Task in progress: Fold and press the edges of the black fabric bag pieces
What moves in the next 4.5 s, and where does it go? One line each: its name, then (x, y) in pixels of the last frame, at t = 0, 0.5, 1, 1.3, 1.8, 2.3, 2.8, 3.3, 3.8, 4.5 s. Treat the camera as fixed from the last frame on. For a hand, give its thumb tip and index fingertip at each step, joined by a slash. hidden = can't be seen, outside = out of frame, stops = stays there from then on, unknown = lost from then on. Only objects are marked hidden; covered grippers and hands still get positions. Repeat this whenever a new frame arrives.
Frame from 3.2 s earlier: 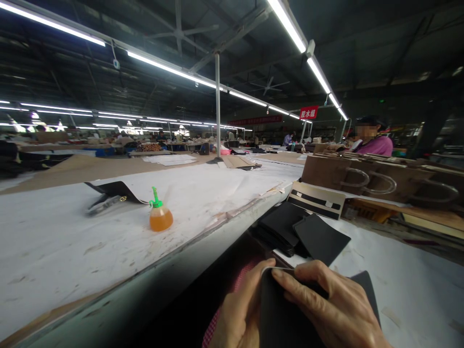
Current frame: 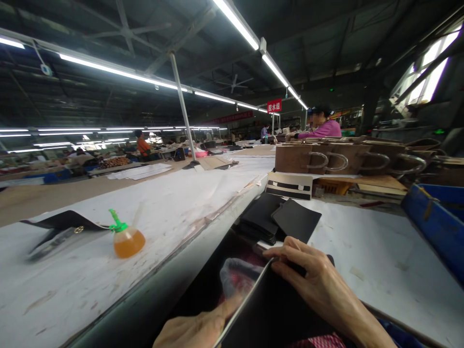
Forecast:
beige bag panel with black stripes: (250, 298) (269, 264) (260, 252) (270, 252) (273, 256) (288, 255) (280, 252) (284, 266) (288, 269) (274, 305)
black fabric piece: (279, 311) (260, 307) (255, 291) (256, 292) (274, 303) (278, 305) (284, 301) (287, 308) (296, 311) (266, 311)
right hand: (275, 256)/(263, 258) (259, 256)/(252, 271) (282, 264)/(279, 262) (288, 253)/(288, 258) (297, 254)/(303, 267) (299, 267)/(308, 281) (299, 266)/(303, 271) (298, 270)/(310, 285) (302, 269)/(314, 288) (272, 275)/(255, 269)

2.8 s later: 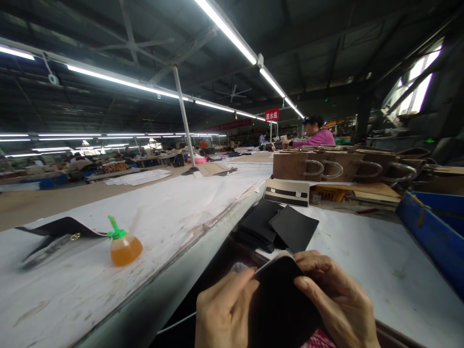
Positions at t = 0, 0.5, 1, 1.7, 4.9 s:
beige bag panel with black stripes: (276, 259) (279, 272) (283, 275) (268, 309) hidden
black fabric piece: (279, 307) (281, 314) (290, 317) (260, 315) hidden
right hand: (293, 273)/(298, 278) (292, 276)/(303, 291) (296, 275)/(308, 294) (267, 281)/(251, 276) unknown

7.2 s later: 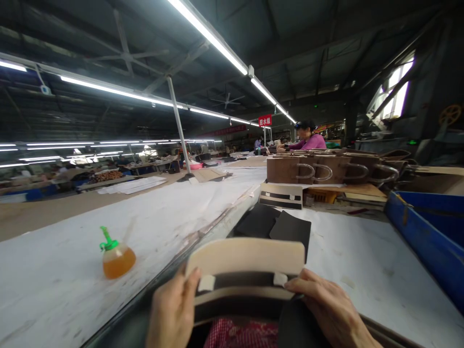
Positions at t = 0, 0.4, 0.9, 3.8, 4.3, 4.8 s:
beige bag panel with black stripes: (245, 278) (250, 290) (233, 282) (246, 289) (249, 307) (241, 291)
black fabric piece: (301, 327) (296, 324) (271, 323) (259, 330) (273, 335) (272, 327)
left hand: (202, 270)/(204, 265) (234, 286)/(236, 273) (237, 296)/(245, 275) unknown
right hand: (302, 285)/(287, 283) (269, 303)/(260, 282) (253, 288)/(240, 287) (268, 275)/(267, 270) (269, 277)/(265, 277) (260, 270)/(256, 281)

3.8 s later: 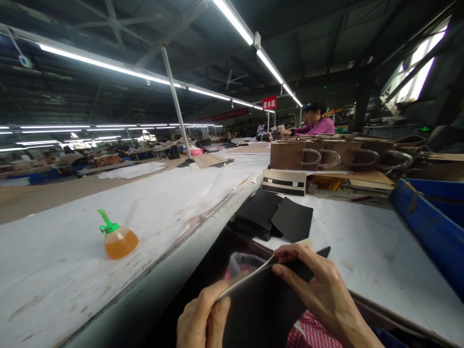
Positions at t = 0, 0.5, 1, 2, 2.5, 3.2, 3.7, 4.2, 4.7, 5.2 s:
beige bag panel with black stripes: (250, 275) (253, 292) (245, 275) (265, 278) (287, 254) (285, 242) (298, 245) (290, 258) (298, 253) (298, 263)
black fabric piece: (261, 309) (275, 313) (274, 307) (278, 313) (276, 302) (281, 289) (297, 291) (306, 296) (308, 301) (310, 307)
right hand: (274, 261)/(273, 256) (274, 263)/(270, 263) (265, 256)/(260, 266) (281, 263)/(271, 264) (300, 256)/(301, 245) (312, 246)/(311, 257) (315, 250)/(317, 262) (318, 249)/(328, 271) (309, 257)/(316, 274) (295, 260)/(315, 284)

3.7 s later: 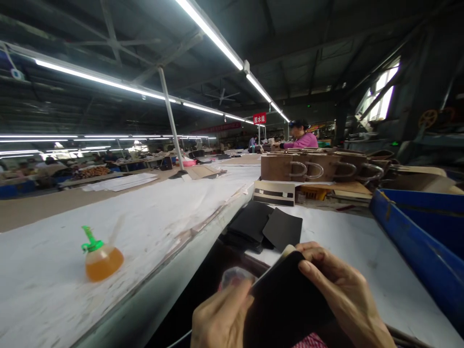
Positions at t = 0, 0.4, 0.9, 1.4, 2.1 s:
beige bag panel with black stripes: (283, 255) (275, 268) (281, 263) (282, 273) (232, 305)
black fabric piece: (283, 302) (290, 305) (290, 309) (293, 316) hidden
right hand: (297, 259)/(300, 272) (299, 258)/(309, 279) (291, 266)/(296, 282) (278, 269)/(297, 293) (247, 273)/(251, 280)

